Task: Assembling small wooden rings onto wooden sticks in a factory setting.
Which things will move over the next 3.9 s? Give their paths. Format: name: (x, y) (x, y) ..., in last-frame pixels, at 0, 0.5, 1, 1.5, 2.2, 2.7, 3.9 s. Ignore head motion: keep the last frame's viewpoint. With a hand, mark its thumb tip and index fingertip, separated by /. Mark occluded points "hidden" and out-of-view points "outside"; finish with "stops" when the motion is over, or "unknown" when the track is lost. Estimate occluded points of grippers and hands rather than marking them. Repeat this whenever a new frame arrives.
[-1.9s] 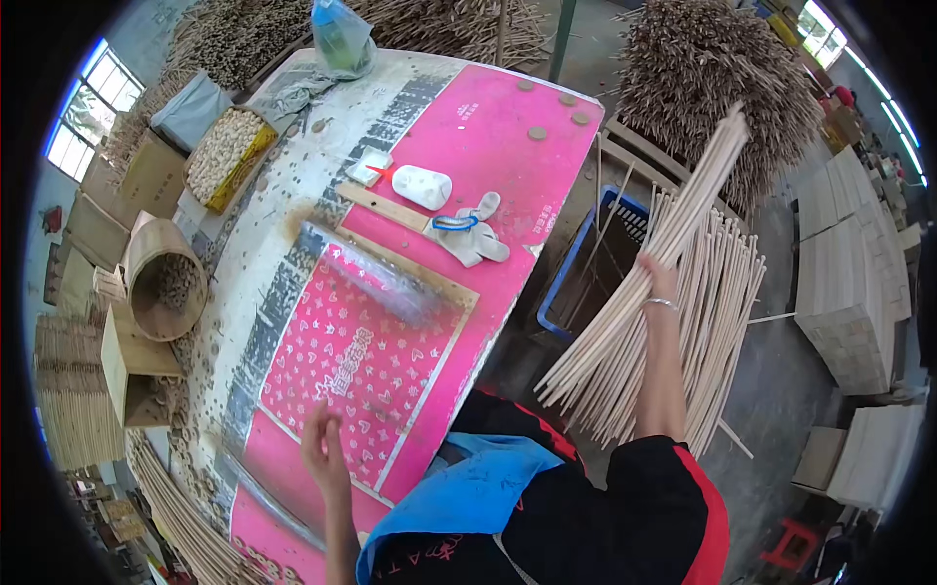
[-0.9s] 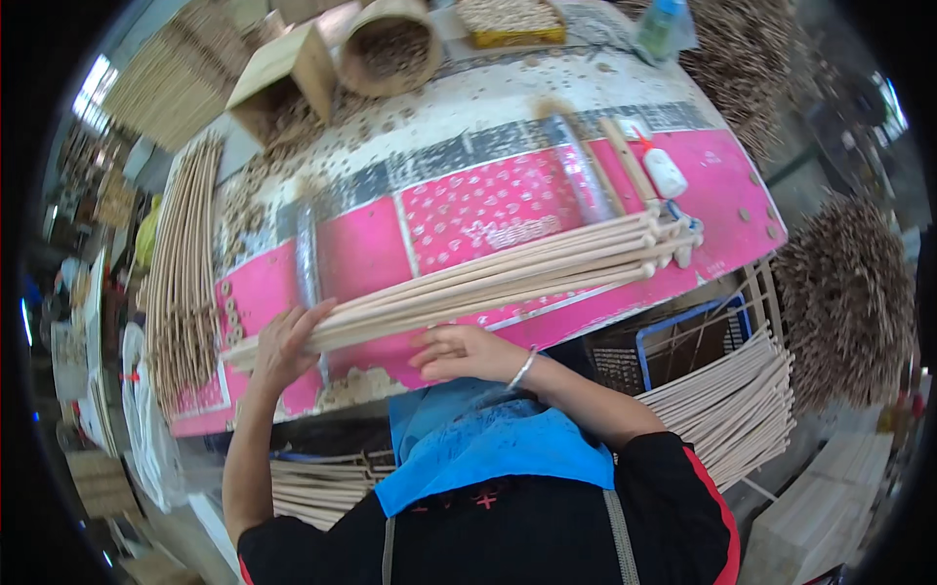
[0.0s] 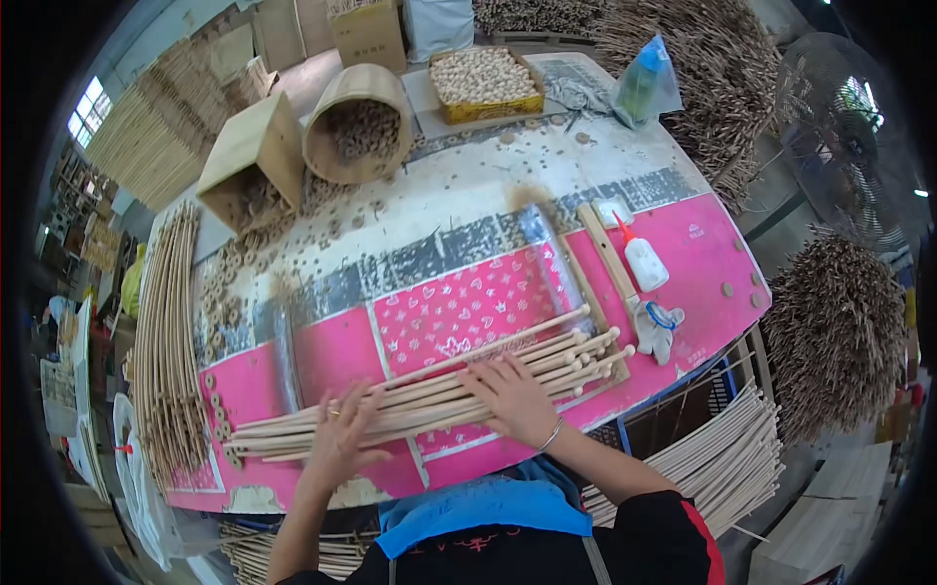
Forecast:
large bundle of wooden sticks: (439, 395) (424, 399) stops
left hand: (389, 459)/(379, 392) outside (453, 282)/(452, 252) (404, 123)/(384, 107) (398, 150)/(385, 133) (393, 157)/(382, 146) (329, 185)/(338, 189)
right hand: (487, 424)/(464, 374) (485, 431)/(457, 380) (486, 427)/(461, 376) (489, 437)/(463, 391) (490, 437)/(465, 387) (490, 439)/(465, 389) (496, 441)/(462, 407)

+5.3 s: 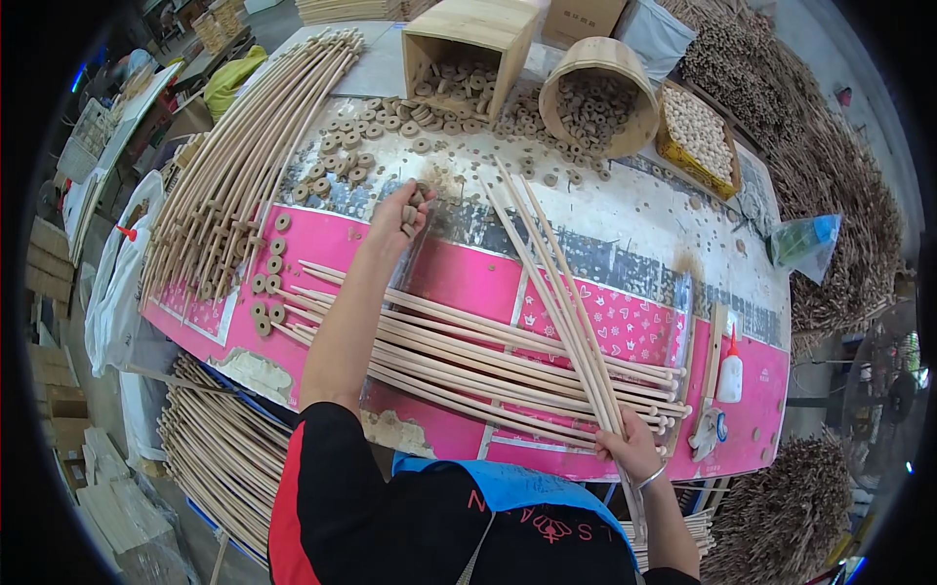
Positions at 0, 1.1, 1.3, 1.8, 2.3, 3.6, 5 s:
small bunch of wooden sticks: (571, 322) (538, 307) (538, 307) (539, 285) (541, 285) (512, 300) (514, 290)
handful of small wooden rings: (413, 214) (416, 212) (416, 212) (444, 232) (391, 202) (411, 224) (424, 229)
left hand: (410, 181)/(419, 188) (413, 176)/(420, 181) (414, 177)/(420, 184) (454, 196)/(460, 200) (374, 183)/(396, 174) (424, 190)/(434, 180) (408, 183)/(436, 183)
right hand: (600, 435)/(601, 413) (602, 444)/(611, 424) (602, 444)/(610, 425) (596, 406)/(607, 387) (589, 415)/(592, 400) (571, 442)/(572, 421) (560, 433)/(556, 426)

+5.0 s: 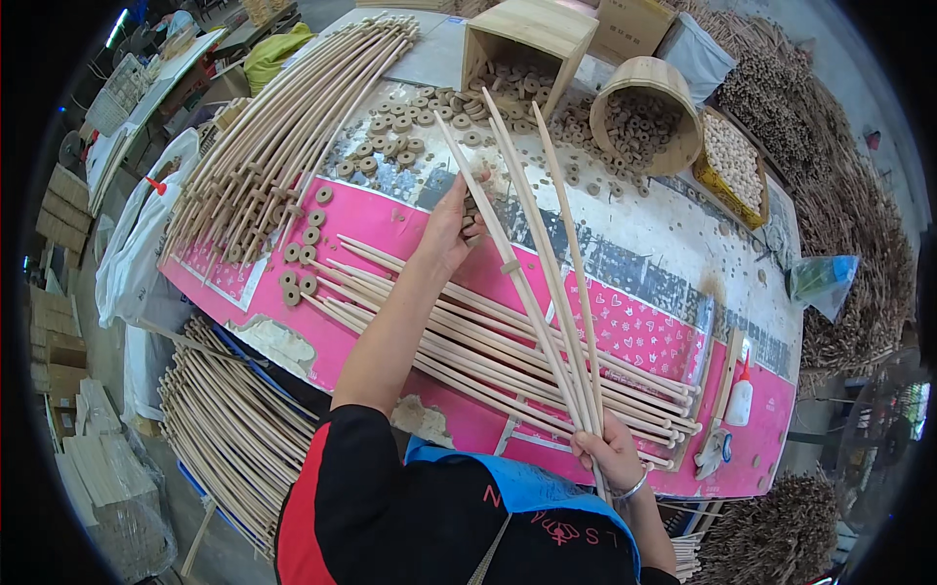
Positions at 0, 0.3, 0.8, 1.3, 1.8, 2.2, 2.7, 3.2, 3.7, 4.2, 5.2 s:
small bunch of wooden sticks: (552, 290) (551, 291) (555, 279) (550, 278) (562, 281) (560, 306) (553, 314) (540, 317) (539, 314) (550, 310) (522, 292)
handful of small wooden rings: (470, 219) (469, 218) (468, 203) (468, 215) (486, 206) (413, 174) (425, 189) (426, 197) (430, 197) (445, 208) (449, 229)
left hand: (461, 173)/(487, 176) (458, 174)/(487, 177) (463, 159)/(491, 169) (461, 169)/(488, 175) (482, 162)/(505, 171) (417, 138)/(418, 130) (438, 160)/(440, 146) (441, 168)/(443, 155) (447, 183)/(448, 167) (463, 203)/(469, 185) (449, 188)/(475, 189)
right hand: (580, 434)/(577, 427) (577, 437)/(571, 432) (578, 427)/(574, 419) (581, 427)/(561, 414) (584, 430)/(569, 417) (589, 467)/(588, 458) (580, 470)/(579, 463) (575, 471)/(574, 455) (572, 470)/(572, 453) (572, 464)/(570, 452) (563, 446)/(561, 429)

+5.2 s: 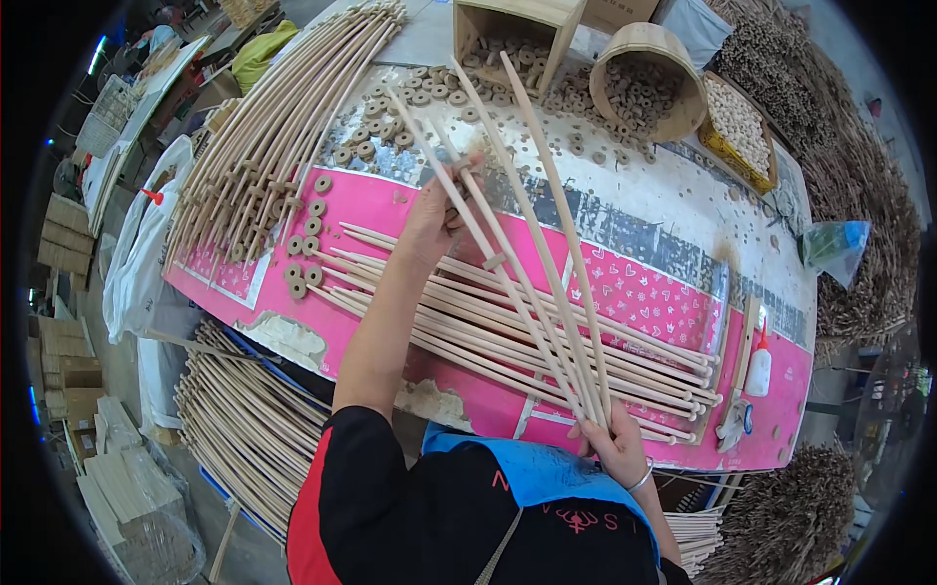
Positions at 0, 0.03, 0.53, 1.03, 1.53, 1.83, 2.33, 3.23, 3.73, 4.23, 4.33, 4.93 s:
small bunch of wooden sticks: (533, 266) (534, 266) (553, 268) (551, 267) (539, 278) (557, 277) (568, 276) (572, 305) (554, 320) (553, 323) (554, 323) (584, 272)
handful of small wooden rings: (452, 208) (453, 205) (449, 208) (447, 203) (440, 206) (435, 205) (446, 199) (449, 160) (454, 168) (453, 174) (454, 175) (446, 168)
left hand: (449, 165)/(477, 165) (449, 163)/(478, 164) (443, 168)/(473, 176) (433, 164)/(466, 173) (432, 160)/(459, 160) (427, 161)/(455, 159) (442, 158)/(461, 168) (437, 126)/(457, 133) (445, 131)/(470, 146) (446, 136)/(474, 148) (445, 137)/(472, 150) (563, 243)/(566, 268)
right hand: (584, 424)/(581, 406) (586, 422)/(583, 405) (592, 419)/(586, 413) (587, 415)/(578, 404) (610, 412)/(616, 387) (616, 406)/(616, 388) (603, 423)/(605, 409) (614, 456)/(602, 448) (599, 461)/(589, 452) (597, 463)/(587, 452) (597, 463)/(587, 452) (609, 411)/(601, 405)

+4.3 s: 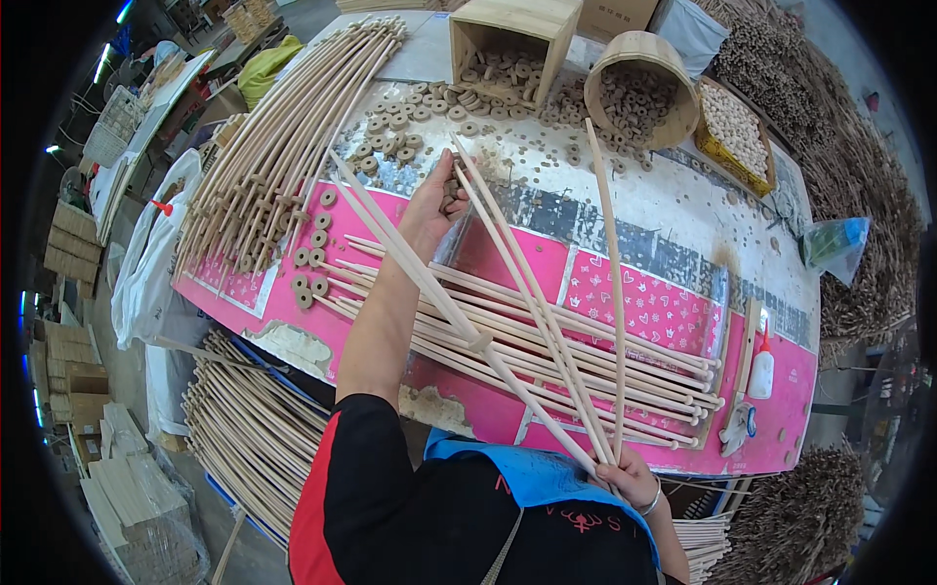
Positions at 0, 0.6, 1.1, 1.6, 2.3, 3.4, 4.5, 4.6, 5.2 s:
small bunch of wooden sticks: (553, 331) (580, 279) (560, 298) (526, 319) (529, 324) (600, 255) (562, 259) (570, 253) (565, 241)
handful of small wooden rings: (454, 187) (445, 181) (438, 176) (427, 157) (432, 160) (390, 208) (401, 175) (408, 179) (454, 206)
left hand: (444, 151)/(470, 163) (560, 252)/(564, 276) (442, 149)/(444, 143) (420, 132)/(431, 122) (427, 129)/(436, 125) (391, 184)/(396, 167) (394, 131)/(423, 131) (433, 143)/(444, 130) (438, 143)/(479, 153)
right hand: (597, 468)/(588, 458) (608, 415)/(601, 410) (605, 442)/(598, 431) (586, 459)/(577, 446) (588, 459)/(579, 447) (646, 383)/(655, 360) (631, 382)/(636, 354) (635, 382)/(641, 354) (639, 373)/(645, 344)

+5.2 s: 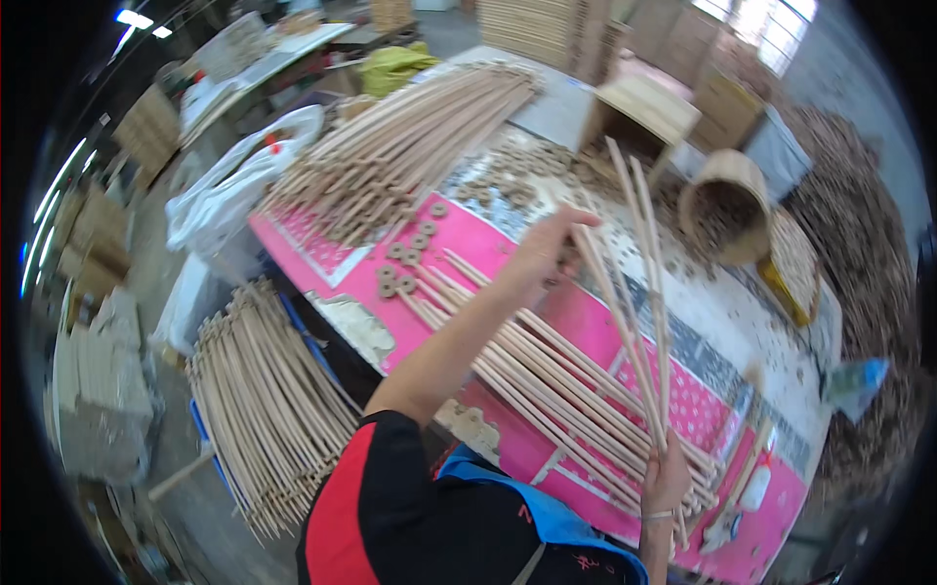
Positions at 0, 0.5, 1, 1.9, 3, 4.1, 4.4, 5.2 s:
small bunch of wooden sticks: (637, 322) (655, 320) (684, 334) (668, 354) (618, 365) (603, 370) (601, 368) (591, 368)
handful of small wooden rings: (561, 263) (548, 265) (539, 266) (539, 261) (537, 220) (561, 257) (556, 256) (520, 216)
left hand: (567, 206)/(594, 226) (654, 387)/(654, 403) (530, 247)/(553, 243) (538, 239)/(553, 236) (538, 204)/(551, 208) (574, 231)/(582, 242) (566, 232)/(575, 242) (526, 191)/(538, 197)
right hand: (656, 453)/(669, 428) (660, 432)/(674, 412) (682, 450)/(689, 434) (656, 480)/(651, 463) (621, 496)/(611, 481) (610, 496)/(599, 489) stops

